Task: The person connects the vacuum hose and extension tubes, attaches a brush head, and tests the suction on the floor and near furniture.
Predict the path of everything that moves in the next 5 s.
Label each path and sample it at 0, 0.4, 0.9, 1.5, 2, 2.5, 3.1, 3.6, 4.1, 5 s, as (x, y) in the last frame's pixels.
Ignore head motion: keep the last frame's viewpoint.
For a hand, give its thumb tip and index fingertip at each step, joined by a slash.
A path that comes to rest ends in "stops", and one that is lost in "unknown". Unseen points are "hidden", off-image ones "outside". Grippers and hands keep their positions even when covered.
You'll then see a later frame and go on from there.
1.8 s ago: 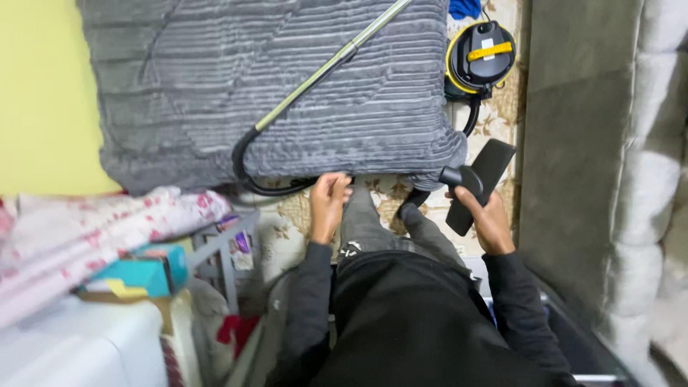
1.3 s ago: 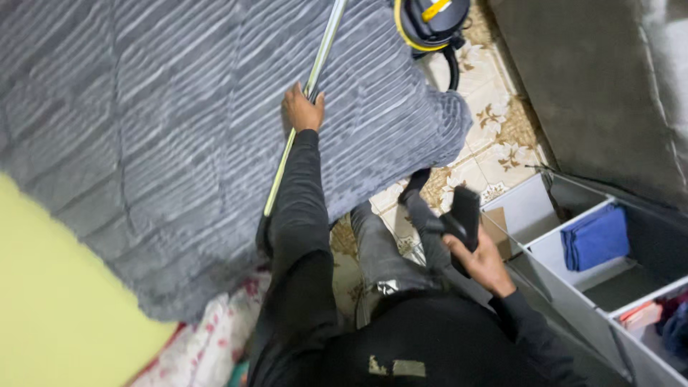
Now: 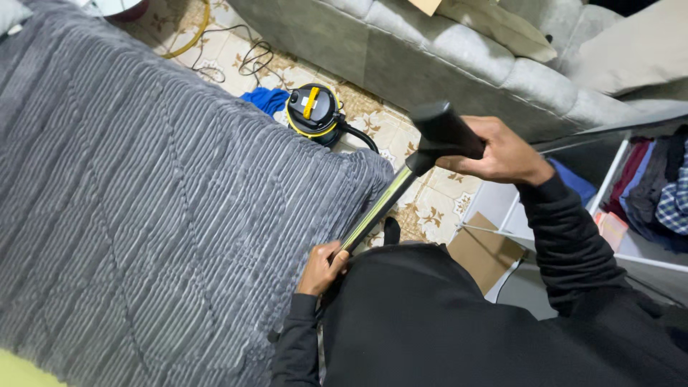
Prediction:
black vacuum brush head: (443, 134) (451, 153) (462, 161) (464, 193) (449, 187) (458, 182) (386, 151) (462, 137) hidden hidden
chrome telescopic vacuum tube: (349, 242) (366, 243) (371, 248) (425, 215) (426, 214) (353, 292) (370, 195) (420, 185) (363, 182) (326, 179)
black vacuum hose with curved handle: (360, 135) (368, 140) (365, 140) (394, 146) (382, 148) (368, 151) (388, 131) (405, 116) (358, 334) (370, 270)
left hand: (348, 251)/(337, 262) (378, 240)/(360, 252) (391, 246)/(371, 254) (438, 217)/(431, 208) (443, 216)/(423, 208) (453, 218)/(430, 208) (392, 187)/(382, 180) (457, 178)/(442, 166) (336, 287)/(332, 284) (390, 216)/(396, 230)
right hand: (440, 170)/(435, 145) (458, 182)/(436, 146) (460, 191)/(435, 154) (466, 216)/(437, 177) (450, 207)/(433, 179) (455, 209)/(450, 181) (451, 192)/(449, 179) (369, 261)/(362, 251) (364, 209)/(367, 216) (311, 142)/(318, 155)

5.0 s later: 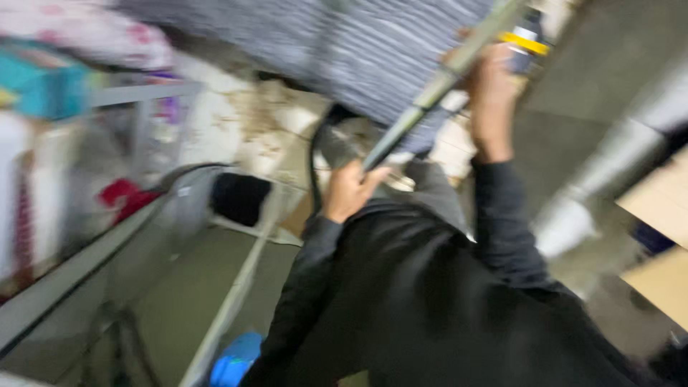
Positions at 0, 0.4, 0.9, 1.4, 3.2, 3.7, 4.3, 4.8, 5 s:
chrome telescopic vacuum tube: (439, 86) (484, 95) (447, 48) (418, 21) (416, 23) (416, 23) outside outside outside
black vacuum hose with curved handle: (316, 151) (412, 162) (378, 159) (435, 173) (360, 163) (360, 163) (368, 168) (368, 181) (378, 186)
navy tie with yellow stripes: hidden hidden hidden hidden (309, 113) (347, 194) (314, 42) outside outside
left hand: (386, 172)/(369, 178) (454, 181)/(429, 200) (469, 55)/(459, 49) (419, 170)/(413, 168) (295, 162)/(303, 156) (336, 186)/(338, 184) (297, 33)/(295, 21) (316, 127)/(319, 121) (344, 160)/(349, 155)
right hand: (500, 56)/(471, 67) (514, 131)/(502, 133) (432, 152)/(427, 120) (416, 75)/(418, 53) (325, 122)/(323, 116) (360, 192)/(364, 197) (405, 108)/(413, 107) (404, 165)/(411, 169) (410, 184)/(415, 187)

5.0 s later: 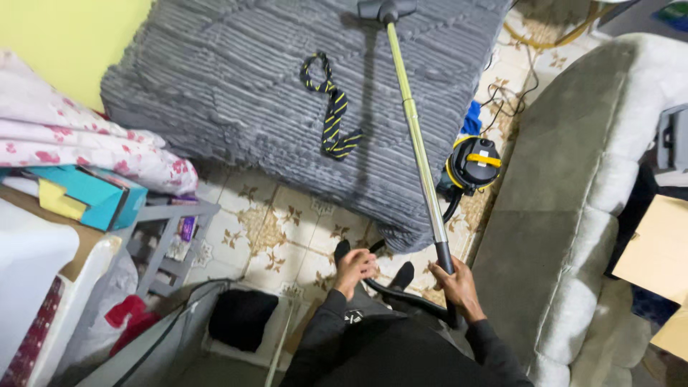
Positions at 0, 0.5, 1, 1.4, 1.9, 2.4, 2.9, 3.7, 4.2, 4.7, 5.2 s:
black vacuum brush head: (387, 9) (336, 143) (285, 278) (300, 260) (308, 234) (284, 246) (225, 241) hidden hidden hidden hidden
chrome telescopic vacuum tube: (411, 111) (378, 151) (351, 286) (343, 272) (345, 251) (337, 268) (323, 268) (377, 294) (405, 316) (420, 339) (418, 341)
black vacuum hose with curved handle: (385, 290) (388, 296) (412, 312) (422, 313) (407, 304) (405, 307) (407, 308) (418, 321) (420, 326) (467, 250) (465, 249)
left hand: (366, 253)/(368, 250) (394, 241)/(404, 234) (401, 296)/(403, 291) (382, 310)/(390, 300) (358, 317)/(369, 308) (343, 293)/(354, 289) (324, 261)/(339, 263) (337, 279)/(354, 278) (369, 311)/(392, 308) (380, 349)/(405, 339) (379, 346)/(402, 337)
right hand: (431, 265)/(435, 269) (473, 326)/(479, 324) (474, 349)/(487, 342) (405, 316)/(416, 311) (399, 297)/(409, 297) (428, 335)/(440, 331) (450, 366)/(453, 339) (405, 338)/(409, 337) (429, 305)/(412, 352) (435, 319)/(431, 370) (432, 317)/(437, 372)

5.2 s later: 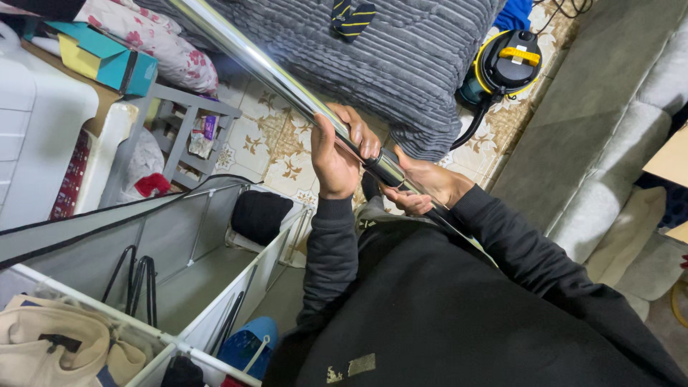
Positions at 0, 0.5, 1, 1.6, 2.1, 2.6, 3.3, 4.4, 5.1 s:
black vacuum brush head: hidden hidden hidden hidden (156, 109) (194, 126) (353, 111) hidden hidden
chrome telescopic vacuum tube: (382, 169) (376, 172) (373, 174) (291, 139) (281, 150) (313, 172) (392, 158) (388, 152) (381, 175)
black vacuum hose with curved handle: (471, 129) (470, 128) (470, 125) (399, 174) (420, 141) stops
left hand: (315, 117)/(344, 120) (300, 125)/(331, 124) (293, 122)/(326, 124) (201, 107)/(233, 109) (224, 125)/(244, 134) (251, 154)/(270, 163) (394, 170)/(398, 178) (392, 171)/(399, 171) (398, 203)/(403, 206)
right hand: (399, 147)/(396, 198) (391, 151)/(389, 202) (389, 155)/(390, 203) (441, 186)/(431, 190) (527, 184)/(496, 193) (448, 207)/(457, 201) (457, 190)/(466, 187) unknown

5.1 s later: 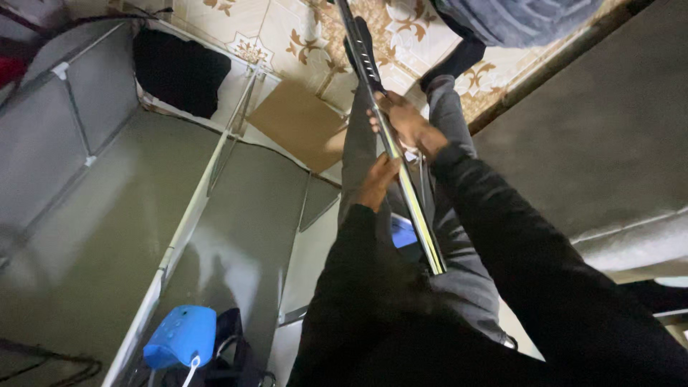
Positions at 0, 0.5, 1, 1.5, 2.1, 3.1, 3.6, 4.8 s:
chrome telescopic vacuum tube: (373, 91) (373, 112) (373, 118) (380, 123) (380, 141) (352, 77) (392, 77) (347, 103)
black vacuum hose with curved handle: (451, 22) (451, 22) (451, 22) (451, 22) (451, 22) hidden hidden (508, 129)
left hand: (390, 158)/(397, 157) (353, 52)/(364, 59) (346, 60)/(357, 64) (364, 56)/(368, 63) (351, 77)/(356, 73) (399, 126)/(410, 135) (414, 120)/(409, 132) (351, 136)/(358, 135)
right hand: (379, 96)/(374, 103) (377, 118)/(377, 107) (378, 121)/(371, 109) (395, 123)/(378, 119) (382, 164)/(375, 156) (411, 186)/(417, 173) (529, 85)/(529, 83) (581, 172)/(582, 144)

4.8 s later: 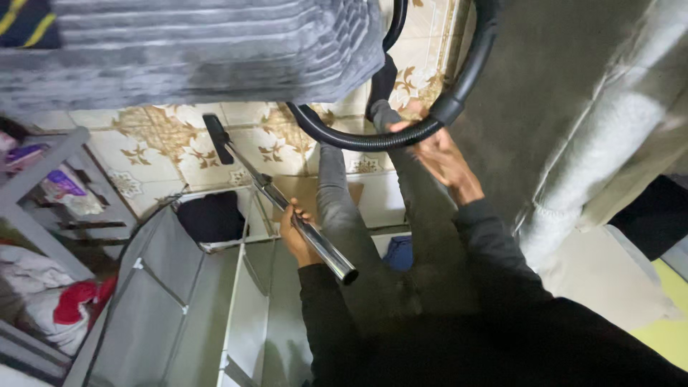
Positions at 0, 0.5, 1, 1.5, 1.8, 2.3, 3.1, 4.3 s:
black vacuum brush head: (218, 139) (172, 239) (180, 277) (116, 308) (73, 309) outside outside hidden
chrome telescopic vacuum tube: (269, 189) (231, 264) (229, 302) (184, 300) (165, 290) (123, 310) outside outside
black vacuum hose with curved handle: (360, 142) outside outside outside outside outside outside outside
left hand: (287, 208)/(292, 203) (239, 261)/(247, 259) (205, 299)/(216, 293) (176, 295)/(196, 301) (171, 280)/(189, 281) (168, 298)/(166, 290) (172, 288)/(161, 282) (139, 385)/(156, 365)
right hand: (420, 140)/(412, 118) outside/(401, 341) outside outside outside outside outside outside

